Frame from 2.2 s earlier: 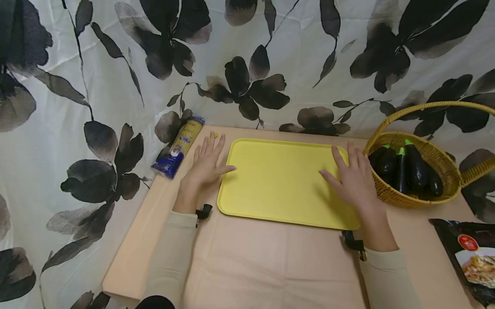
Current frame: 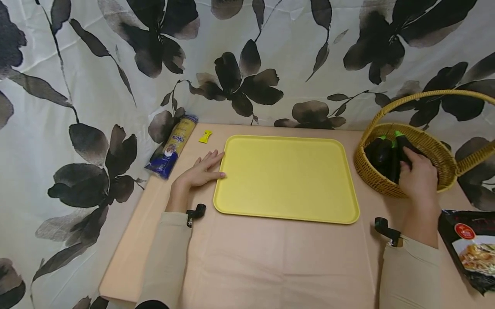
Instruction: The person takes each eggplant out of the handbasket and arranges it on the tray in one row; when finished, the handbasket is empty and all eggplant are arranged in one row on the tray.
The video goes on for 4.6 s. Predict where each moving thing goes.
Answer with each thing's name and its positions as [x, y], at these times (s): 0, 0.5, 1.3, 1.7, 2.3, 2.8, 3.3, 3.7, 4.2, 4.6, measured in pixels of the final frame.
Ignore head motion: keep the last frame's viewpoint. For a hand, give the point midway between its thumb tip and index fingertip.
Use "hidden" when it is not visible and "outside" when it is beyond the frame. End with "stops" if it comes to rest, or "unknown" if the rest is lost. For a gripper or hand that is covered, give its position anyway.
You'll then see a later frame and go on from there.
dark purple eggplant with green stem: [405, 150] [414, 145] [329, 149] [287, 151] [256, 167] [243, 168] [239, 169] [237, 170] stops
right hand: [408, 152] [406, 148] [325, 150] [282, 151] [248, 166] [236, 167] [231, 167] [229, 167] [230, 165] [236, 160]

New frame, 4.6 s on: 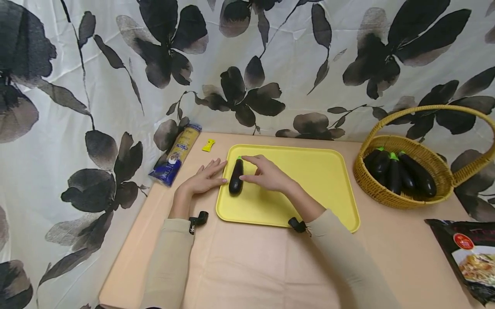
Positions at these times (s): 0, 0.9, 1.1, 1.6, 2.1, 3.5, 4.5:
dark purple eggplant with green stem: [381, 164] [381, 164] [381, 164] [381, 164] [381, 164] [378, 161] [394, 157]
right hand: [240, 167] [304, 154] [320, 150] [354, 145] [379, 146] [379, 157] [397, 153]

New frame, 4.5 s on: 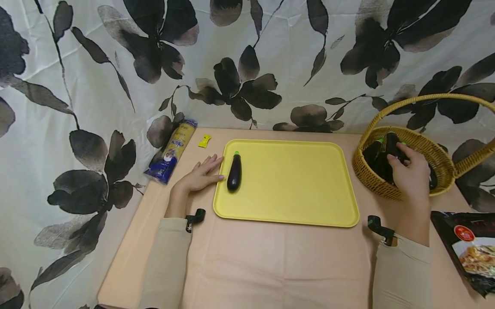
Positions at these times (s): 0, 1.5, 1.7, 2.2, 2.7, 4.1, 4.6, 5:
dark purple eggplant with green stem: [394, 150] [383, 152] [373, 148] [338, 143] [312, 147] [261, 169] [256, 172] [254, 172]
right hand: [398, 146] [392, 157] [379, 154] [342, 147] [314, 153] [258, 175] [252, 177] [249, 176]

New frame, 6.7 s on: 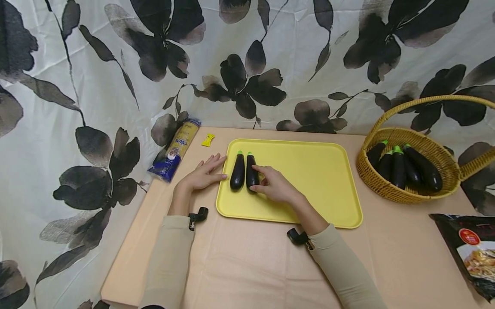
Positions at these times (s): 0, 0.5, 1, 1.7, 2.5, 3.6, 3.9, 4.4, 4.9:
dark purple eggplant with green stem: [398, 168] [398, 168] [398, 168] [398, 168] [398, 168] [398, 168] [398, 168] [402, 160] [402, 157]
right hand: [249, 177] [250, 178] [251, 177] [290, 154] [350, 140] [397, 147] [400, 153] [399, 158] [398, 156]

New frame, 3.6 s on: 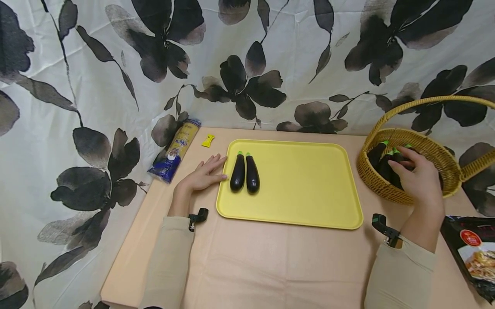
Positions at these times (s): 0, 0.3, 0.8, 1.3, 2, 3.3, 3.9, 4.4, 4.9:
dark purple eggplant with green stem: [398, 160] [398, 160] [397, 170] [396, 167] [396, 165] [411, 146] [412, 143] [388, 144] [343, 141]
right hand: [398, 152] [402, 158] [401, 163] [399, 161] [397, 161] [409, 143] [404, 142] [383, 141] [339, 139]

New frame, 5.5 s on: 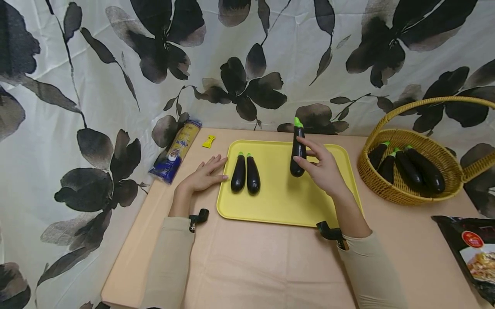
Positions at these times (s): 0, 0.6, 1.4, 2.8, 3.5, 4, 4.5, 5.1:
dark purple eggplant with green stem: [299, 150] [275, 165] [267, 175] [264, 177] stops
right hand: [295, 147] [271, 162] [262, 173] [268, 168] [308, 149] [342, 138] [380, 136] [396, 146]

